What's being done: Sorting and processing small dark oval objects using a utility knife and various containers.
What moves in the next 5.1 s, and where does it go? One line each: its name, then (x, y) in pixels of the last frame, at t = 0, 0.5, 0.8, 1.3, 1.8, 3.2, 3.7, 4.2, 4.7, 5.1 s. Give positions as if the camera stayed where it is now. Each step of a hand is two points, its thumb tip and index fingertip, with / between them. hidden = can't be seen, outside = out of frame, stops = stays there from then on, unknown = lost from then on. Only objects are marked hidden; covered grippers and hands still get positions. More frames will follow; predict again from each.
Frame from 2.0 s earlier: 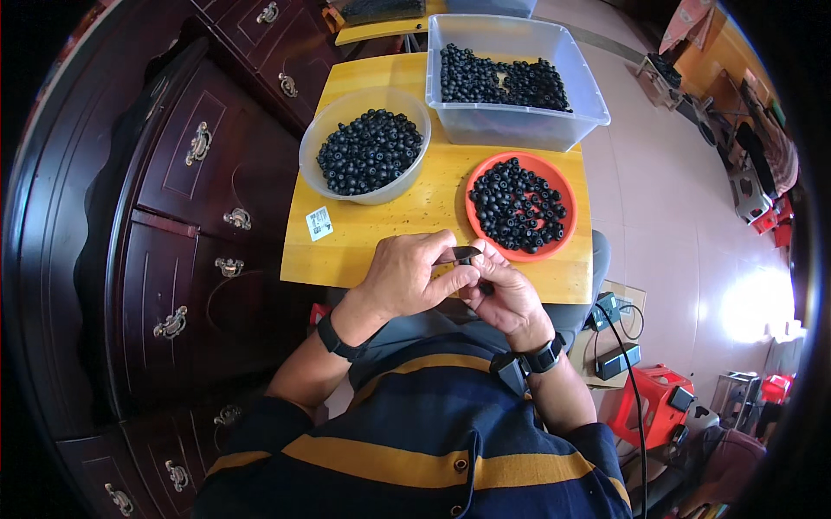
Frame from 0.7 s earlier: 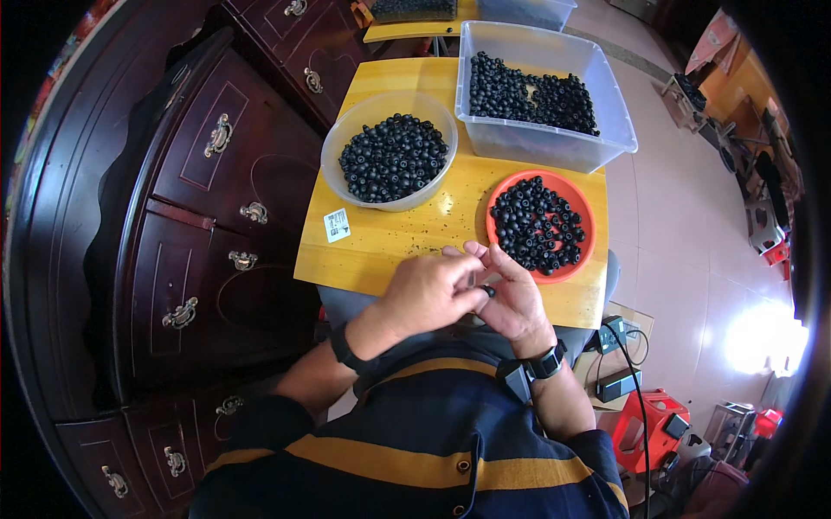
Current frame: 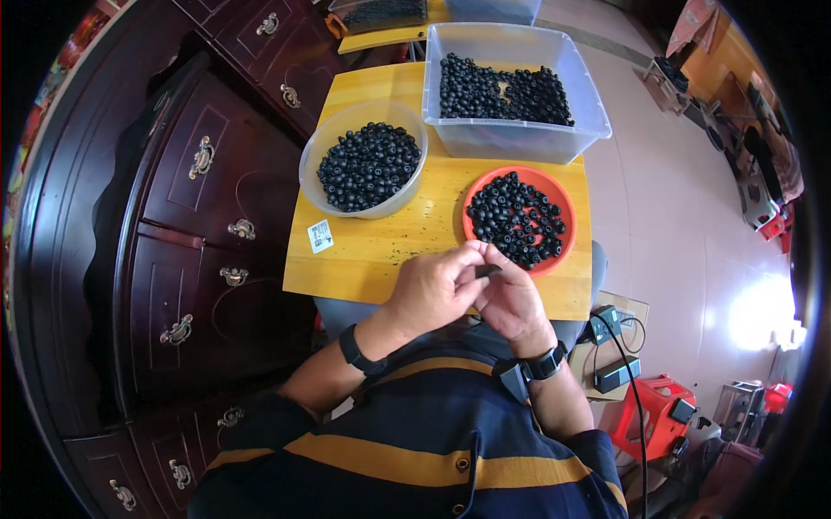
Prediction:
small utility knife: (484, 271) (465, 256) (468, 267) (444, 274) (477, 263) (439, 214) (475, 244) (478, 239) (468, 235) (465, 237)
small dark oval bead: (475, 275) (478, 263) (487, 260) (487, 262) (482, 273) hidden hidden hidden hidden hidden
left hand: (480, 278)/(482, 262) (481, 273)/(483, 253) (487, 272)/(494, 247) (478, 272)/(474, 259) (494, 292)/(457, 270) (446, 232)/(433, 219) (455, 254)/(462, 240) (466, 241)/(460, 237) (455, 239)/(453, 235) (453, 241)/(451, 236)
right hand: (496, 245)/(472, 245) (490, 253)/(475, 252) (495, 255)/(483, 251) (505, 256)/(490, 251) (497, 264)/(487, 255) (503, 245)/(534, 209) (505, 241)/(531, 210) (510, 240)/(529, 219) (512, 240)/(531, 228) (514, 237)/(528, 232)

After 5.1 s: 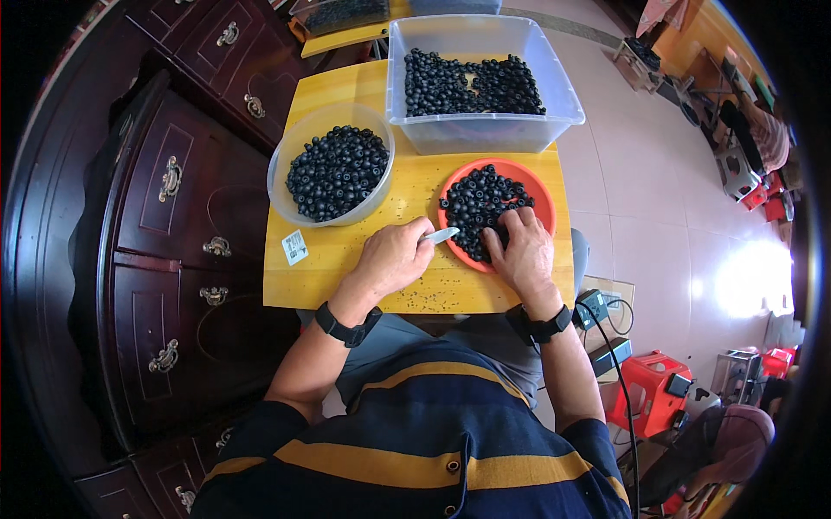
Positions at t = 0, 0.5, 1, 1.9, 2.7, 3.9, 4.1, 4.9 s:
small utility knife: (440, 235) (432, 205) (441, 201) (448, 216) (436, 235) (419, 254) (413, 257) (441, 266)
handful of dark oval beads: hidden hidden hidden (523, 216) (539, 222) (536, 245) (533, 242) (479, 258)
left hand: (428, 240)/(426, 236) (422, 220)/(420, 211) (434, 217)/(428, 212) (441, 229)/(440, 217) (432, 247)/(432, 239) (416, 269)/(415, 256) (410, 271)/(409, 257) (460, 287)/(447, 266)
right hand: (491, 231)/(504, 224) (494, 227)/(506, 225) (492, 226)/(506, 223) (505, 207)/(517, 208) (549, 190)/(534, 196) (543, 208)/(520, 197) (540, 207)/(521, 194) (496, 222)/(471, 218)

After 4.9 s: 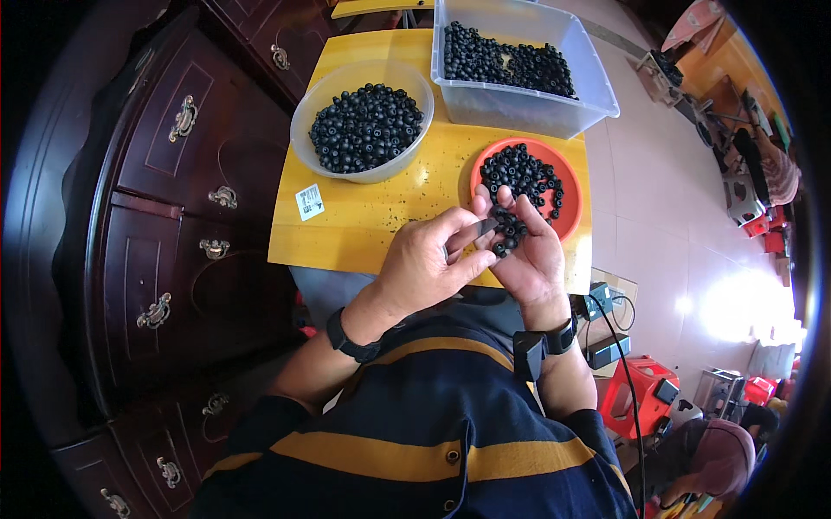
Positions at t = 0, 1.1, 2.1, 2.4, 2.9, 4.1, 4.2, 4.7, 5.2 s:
small utility knife: (473, 232) (437, 223) (441, 234) (449, 239) (445, 243) (454, 251) (457, 256) (456, 249) (452, 249)
handful of dark oval beads: (506, 230) (466, 261) (470, 270) (472, 272) (469, 268) (462, 269) stops
small dark oval bead: hidden (447, 233) (456, 243) (454, 249) hidden hidden hidden hidden hidden
left hand: (489, 255)/(478, 232) (446, 236)/(434, 225) (450, 257)/(419, 249) (462, 261)/(427, 246) (460, 258)/(422, 253) (448, 258)/(450, 240) (449, 262)/(448, 246) (448, 262)/(443, 248) (443, 256)/(444, 241)
right hand: (527, 197)/(504, 189) (461, 220)/(447, 225) (471, 231)/(453, 237) (469, 235)/(454, 242) (463, 233)/(452, 242) (470, 227)/(441, 227) (465, 229)/(436, 230) (460, 237)/(450, 232) (465, 229)/(440, 230)

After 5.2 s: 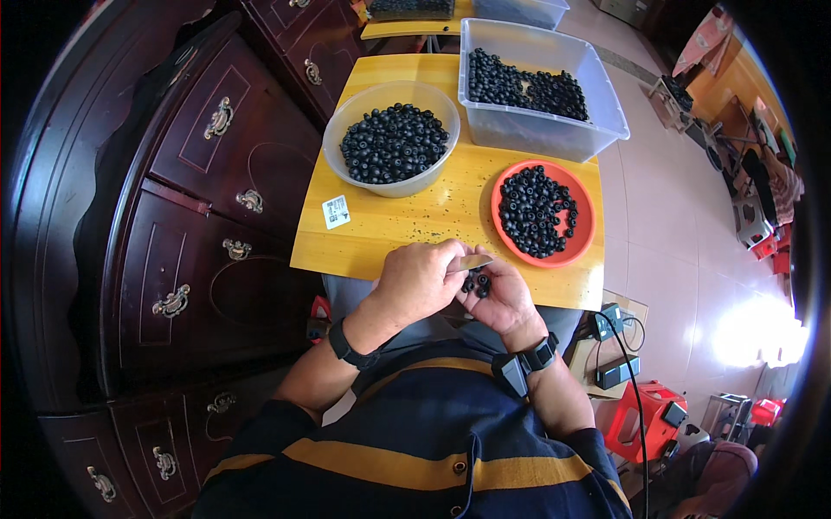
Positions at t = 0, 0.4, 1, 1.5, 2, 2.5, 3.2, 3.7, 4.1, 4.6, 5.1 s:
small utility knife: (471, 262) (463, 249) (453, 250) (461, 250) (467, 256) (466, 258) (472, 254) (472, 249) (456, 246) (395, 166) (487, 288)
handful of dark oval beads: (476, 283) (481, 282) (484, 283) (487, 287) (486, 290) (488, 288) (490, 289) (493, 285) (489, 283) (479, 274) (481, 268)
left hand: (462, 269)/(463, 255) (458, 259)/(446, 253) (464, 262)/(464, 255) (469, 265)/(445, 260) (479, 276)/(448, 262) (479, 273)/(446, 268) (483, 273)/(452, 260) (484, 266)/(454, 258) (475, 256)/(457, 258) (397, 175)/(386, 162) (482, 293)/(470, 285)
right hand: (483, 245)/(460, 245) (476, 247)/(467, 252) (481, 246)/(475, 252) (485, 246)/(475, 252) (481, 251)/(474, 258) (483, 249)/(478, 255) (482, 250)/(477, 256) (486, 246)/(481, 252) (485, 245)/(477, 255) (493, 240)/(472, 247) (494, 241)/(470, 242)

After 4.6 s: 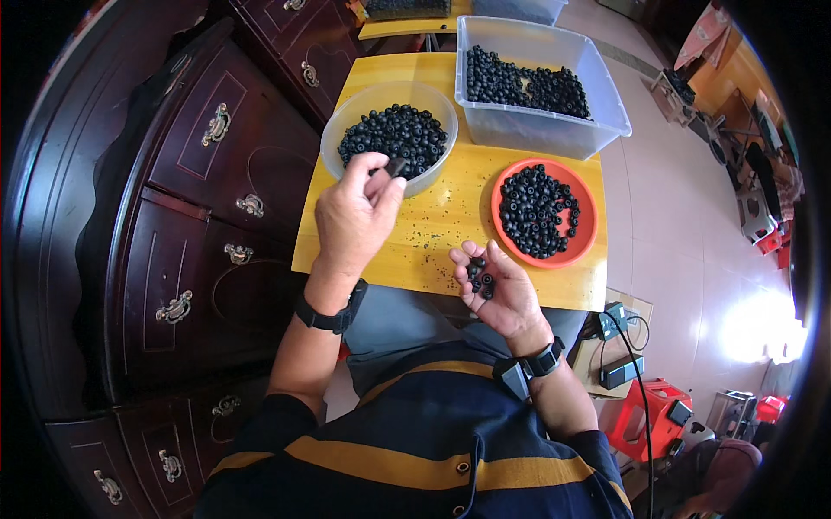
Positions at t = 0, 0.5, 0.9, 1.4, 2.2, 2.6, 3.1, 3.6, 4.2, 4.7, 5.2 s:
small utility knife: (393, 169) (489, 290) (494, 278) (472, 259) (456, 251) (451, 240) (473, 257) (474, 256) (461, 248) (461, 251) (474, 251)
handful of dark oval beads: (480, 276) (483, 269) (483, 277) (482, 287) (485, 290) (489, 290) stops
left hand: (396, 178)/(384, 165) (484, 295)/(472, 288) (488, 291)/(478, 286) (467, 269)/(459, 260) (463, 264)/(461, 259) (467, 255)/(463, 255) (483, 274)/(455, 256) (483, 271)/(452, 261) (478, 259)/(467, 258) (476, 258)/(465, 260) (485, 267)/(457, 257)
right hand: (494, 241)/(473, 249) (496, 242)/(471, 243) (498, 243)/(474, 247) (482, 255)/(476, 259) (480, 250)/(471, 260) (484, 247)/(472, 256) (480, 255)/(471, 255) (486, 248)/(477, 252) stops

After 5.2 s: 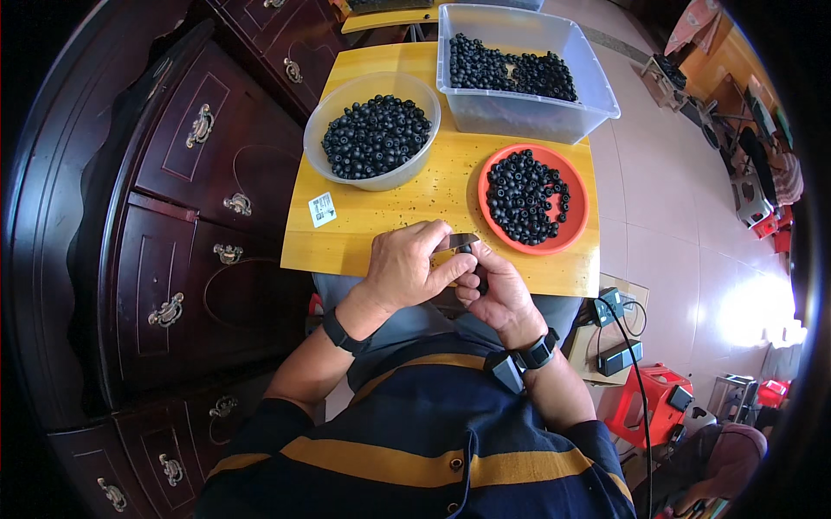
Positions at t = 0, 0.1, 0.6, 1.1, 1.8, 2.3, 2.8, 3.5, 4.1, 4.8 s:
small utility knife: (461, 240) (461, 240) (462, 236) (466, 239) (379, 158) (481, 277) (472, 261) (458, 255) (463, 258) (462, 231)
handful of dark oval beads: (482, 283) (482, 283) (483, 273) (484, 274) (473, 268) hidden hidden (477, 270) stops
left hand: (473, 256)/(444, 246) (473, 256)/(443, 246) (474, 250)/(443, 242) (475, 248)/(444, 244) (389, 168)/(375, 150) (473, 279)/(475, 262) (469, 265)/(467, 254) (454, 248)/(466, 224) (463, 243)/(467, 230) (474, 247)/(446, 245)
right hand: (478, 238)/(463, 244) (478, 237)/(463, 244) (479, 233)/(471, 238) (478, 234)/(472, 239) (486, 230)/(459, 240) (491, 229)/(454, 230) (483, 231)/(458, 238) (478, 236)/(469, 232) (482, 230)/(472, 230) (489, 234)/(478, 236)

